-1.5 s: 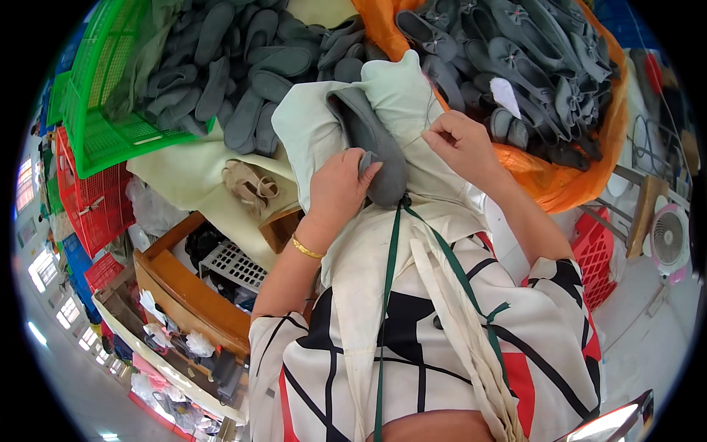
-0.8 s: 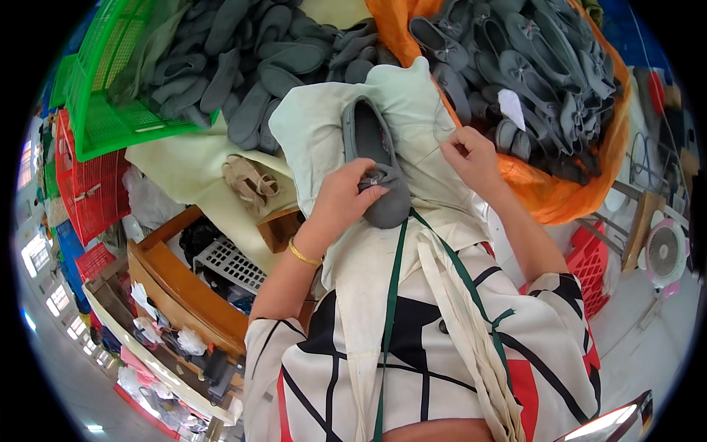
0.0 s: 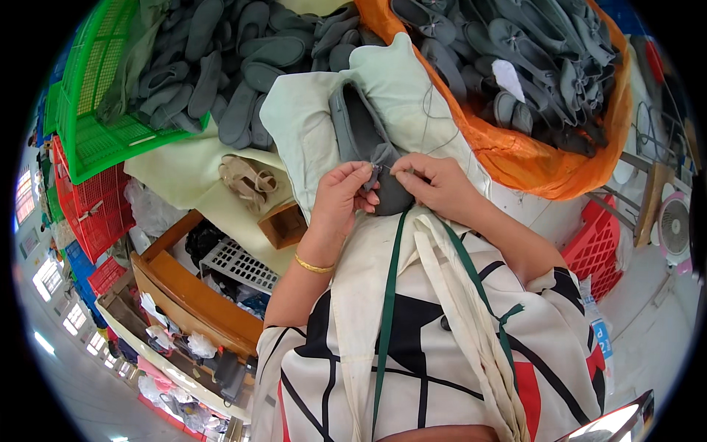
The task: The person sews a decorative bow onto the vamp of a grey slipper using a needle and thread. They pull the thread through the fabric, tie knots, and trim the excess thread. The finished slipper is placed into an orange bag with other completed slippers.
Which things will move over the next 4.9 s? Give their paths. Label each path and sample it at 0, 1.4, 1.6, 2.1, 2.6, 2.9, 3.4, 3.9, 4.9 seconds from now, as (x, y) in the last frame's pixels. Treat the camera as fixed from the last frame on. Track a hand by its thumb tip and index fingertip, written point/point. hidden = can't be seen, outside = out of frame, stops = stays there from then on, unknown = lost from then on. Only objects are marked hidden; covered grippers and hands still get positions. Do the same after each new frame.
left hand: (365, 167)/(373, 170) (361, 168)/(368, 170) (362, 167)/(369, 169) (364, 167)/(372, 167) (376, 172)/(376, 166) (380, 172)/(380, 168) (377, 173)/(379, 167) (375, 172)/(377, 168) (367, 175)/(368, 174)
right hand: (405, 178)/(397, 174) (398, 180)/(390, 175) (397, 181)/(389, 175) (397, 183)/(391, 181) (395, 178)/(389, 178) (393, 176)/(387, 175) (400, 178)/(385, 169) (396, 178)/(389, 169) (377, 169)/(378, 162)

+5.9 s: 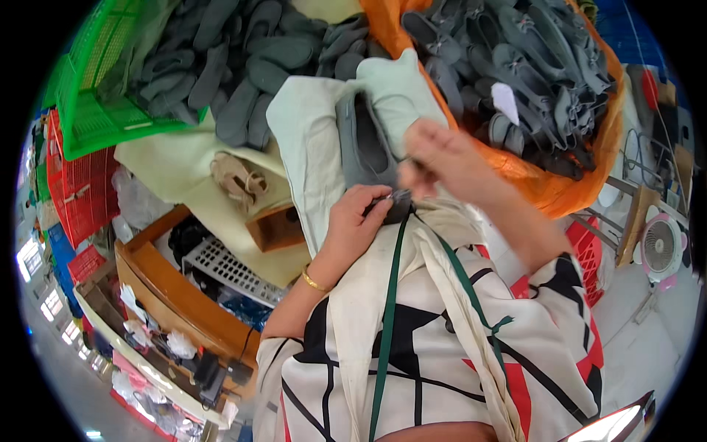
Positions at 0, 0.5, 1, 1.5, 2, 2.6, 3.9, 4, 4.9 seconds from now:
grey slipper with bow: (370, 152) (371, 154) (367, 157) (357, 170) (355, 169) (355, 167) (355, 162) (352, 161) (360, 166)
sewing needle with grey thread: (408, 158) (388, 162) (372, 165) (359, 167) (374, 205) (373, 206) (357, 206) (350, 190) (601, 17)
left hand: (386, 204)/(385, 194) (389, 203)/(390, 193) (382, 200)/(383, 189) (364, 221)/(363, 211) (362, 227)/(367, 216) (365, 223)/(367, 215) (363, 228)/(369, 214) (364, 224)/(367, 213) (369, 209)/(366, 201)

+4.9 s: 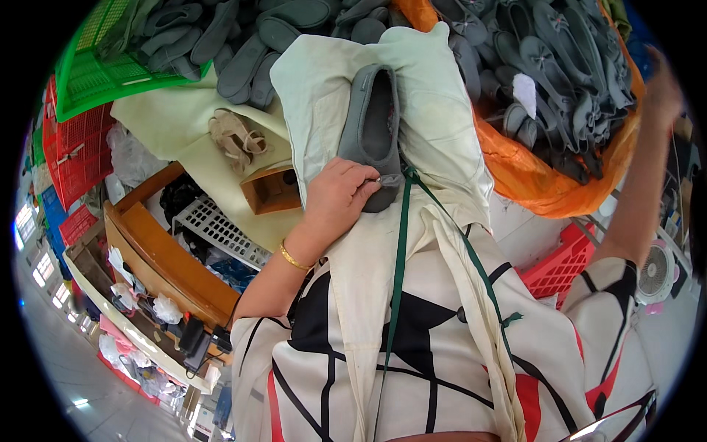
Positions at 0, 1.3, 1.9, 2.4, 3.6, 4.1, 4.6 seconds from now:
sewing needle with grey thread: hidden (376, 177) (372, 178) (368, 175) outside hidden hidden

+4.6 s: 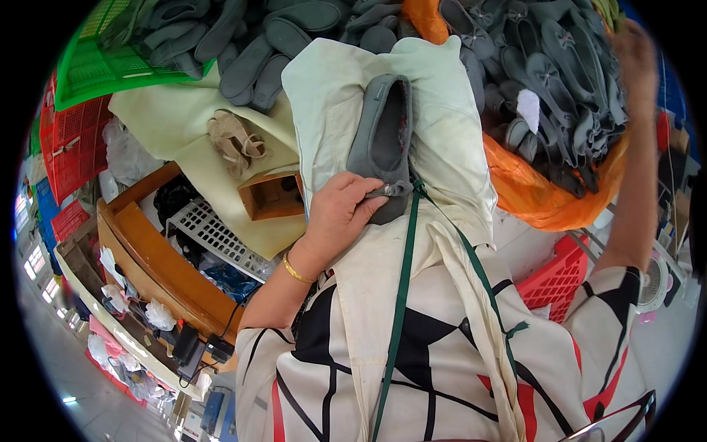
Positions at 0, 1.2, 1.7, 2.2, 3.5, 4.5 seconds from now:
grey slipper with bow: (383, 148) (381, 146) (381, 148) (379, 154) (345, 156) (332, 139)
left hand: (379, 201)/(378, 187) (379, 202)/(376, 190) (385, 194)/(382, 185) (372, 189)/(365, 183) (307, 87)/(310, 84) (322, 134)/(313, 122)

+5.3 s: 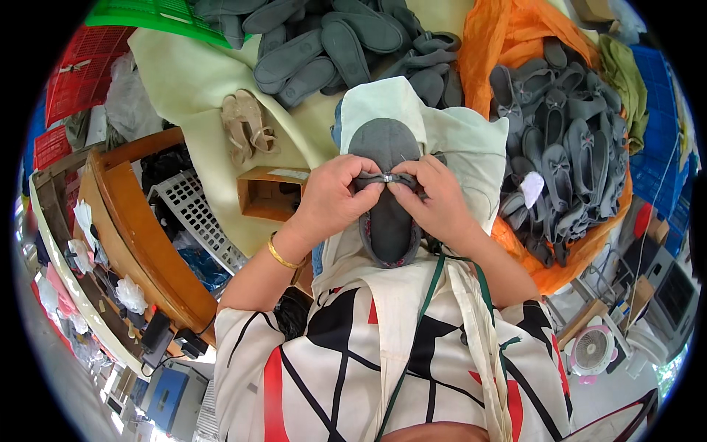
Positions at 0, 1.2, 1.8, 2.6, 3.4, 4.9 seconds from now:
grey slipper with bow: (387, 192) (391, 199) (393, 199) (397, 208) (392, 204) (391, 206)
sewing needle with grey thread: hidden (412, 166) (436, 204) (504, 254) (394, 181) (390, 171)
left hand: (376, 188)/(372, 176) (381, 151)/(374, 160) (377, 154)/(373, 163) (411, 192)/(383, 167) (380, 163)/(374, 165) (376, 159)/(379, 163)
right hand: (395, 191)/(399, 174) (471, 133)/(458, 161) (483, 178)/(477, 212) (501, 256)/(502, 250) (404, 194)/(400, 192) (405, 179)/(403, 176)

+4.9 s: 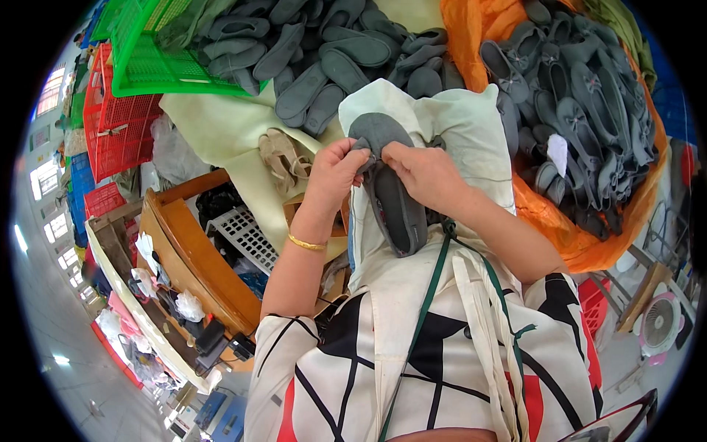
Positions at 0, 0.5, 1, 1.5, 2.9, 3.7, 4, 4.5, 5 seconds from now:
grey slipper with bow: (390, 188) (390, 186) (393, 190) (391, 184) (397, 183) (400, 193) (397, 197) (413, 224) (415, 229)
sewing needle with grey thread: (380, 157) (381, 157) (366, 148) (505, 106) (409, 164) (403, 107) (431, 131) hidden hidden
left hand: (366, 150)/(370, 154) (365, 148)/(371, 149) (371, 152)/(374, 153) (372, 151)/(372, 156) (387, 176)/(395, 160) (378, 160)/(375, 139) (383, 161)/(390, 141) (406, 180)/(415, 169) (405, 185)/(415, 174)
right hand: (394, 161)/(393, 159) (389, 161)/(393, 156) (383, 146)/(385, 147) (515, 113)/(512, 113) (416, 169)/(428, 165) (399, 109)/(391, 127) (433, 134)/(430, 154) (454, 180)/(445, 197) (455, 199)/(446, 213)

